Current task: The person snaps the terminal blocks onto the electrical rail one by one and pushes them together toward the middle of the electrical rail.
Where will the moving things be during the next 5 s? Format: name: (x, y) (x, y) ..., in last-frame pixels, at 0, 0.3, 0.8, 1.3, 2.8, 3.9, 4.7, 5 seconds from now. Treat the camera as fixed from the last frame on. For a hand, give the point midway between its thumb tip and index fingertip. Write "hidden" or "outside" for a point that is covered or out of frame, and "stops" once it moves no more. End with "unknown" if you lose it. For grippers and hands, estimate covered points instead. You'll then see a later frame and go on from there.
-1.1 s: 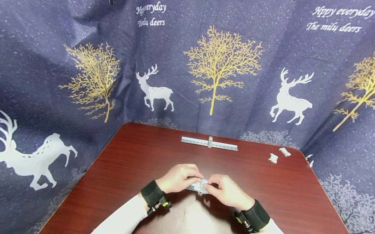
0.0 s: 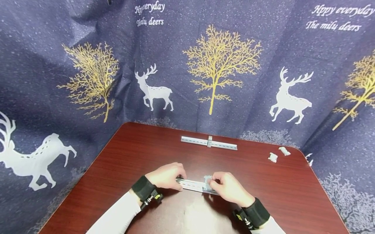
gray terminal block: (208, 182) (209, 181) (209, 182) (204, 182) (199, 186) stops
right hand: (211, 185) (212, 184) (214, 184) (208, 181) (200, 185) (199, 187) (198, 189) (199, 190)

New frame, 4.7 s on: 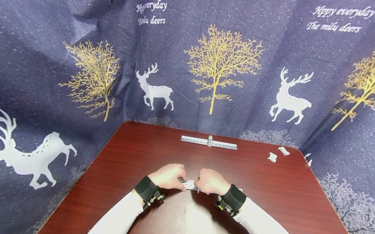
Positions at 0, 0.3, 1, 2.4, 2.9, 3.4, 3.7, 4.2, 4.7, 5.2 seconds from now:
right hand: (199, 188) (199, 189) (199, 189) (203, 184) (228, 170) (253, 165) (264, 162) (275, 158) stops

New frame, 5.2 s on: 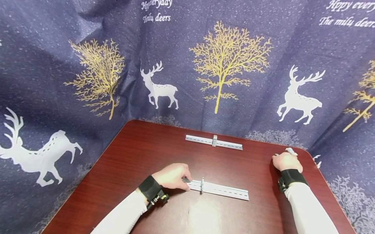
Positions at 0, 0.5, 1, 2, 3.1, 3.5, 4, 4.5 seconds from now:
gray terminal block: (276, 155) (275, 157) (268, 157) (236, 158) (220, 165) (213, 170) (209, 172) (208, 173)
left hand: (189, 188) (189, 188) (189, 188) (188, 187) (196, 168) (202, 171) (204, 175) (203, 176)
right hand: (280, 157) (280, 158) (272, 161) (237, 161) (220, 169) (213, 174) (209, 176) (208, 177)

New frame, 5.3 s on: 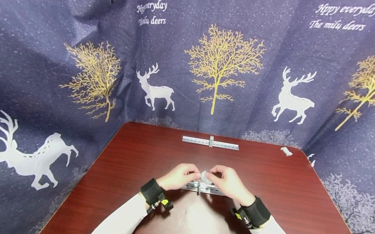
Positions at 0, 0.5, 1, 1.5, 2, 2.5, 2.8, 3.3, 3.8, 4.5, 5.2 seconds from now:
gray terminal block: (205, 177) (205, 182) (208, 180) (212, 180) (211, 181) (209, 182) (208, 182) (206, 182) (205, 184) stops
left hand: (199, 177) (200, 180) (199, 175) (192, 188) stops
right hand: (206, 176) (207, 185) (212, 183) (215, 181) (216, 182) (215, 179) (213, 179) (209, 180) (208, 181) (208, 185) (208, 186)

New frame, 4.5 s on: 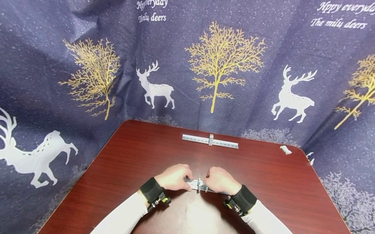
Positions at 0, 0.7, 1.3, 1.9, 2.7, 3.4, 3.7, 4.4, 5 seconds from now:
right hand: (208, 183) (208, 184) (206, 185) (206, 186) (206, 187) (206, 187) (206, 187) (212, 183) (232, 172)

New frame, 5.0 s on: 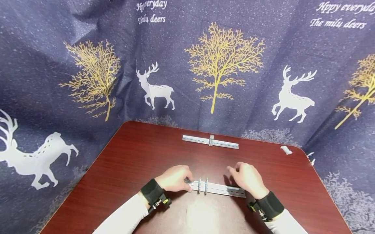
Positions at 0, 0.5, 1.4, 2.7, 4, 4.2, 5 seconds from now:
gray terminal block: (287, 150) (287, 150) (287, 150) (282, 149) (277, 161) (275, 161) (249, 161)
right hand: (233, 173) (253, 165) (280, 155) (280, 153) (281, 164) (278, 164) (253, 165)

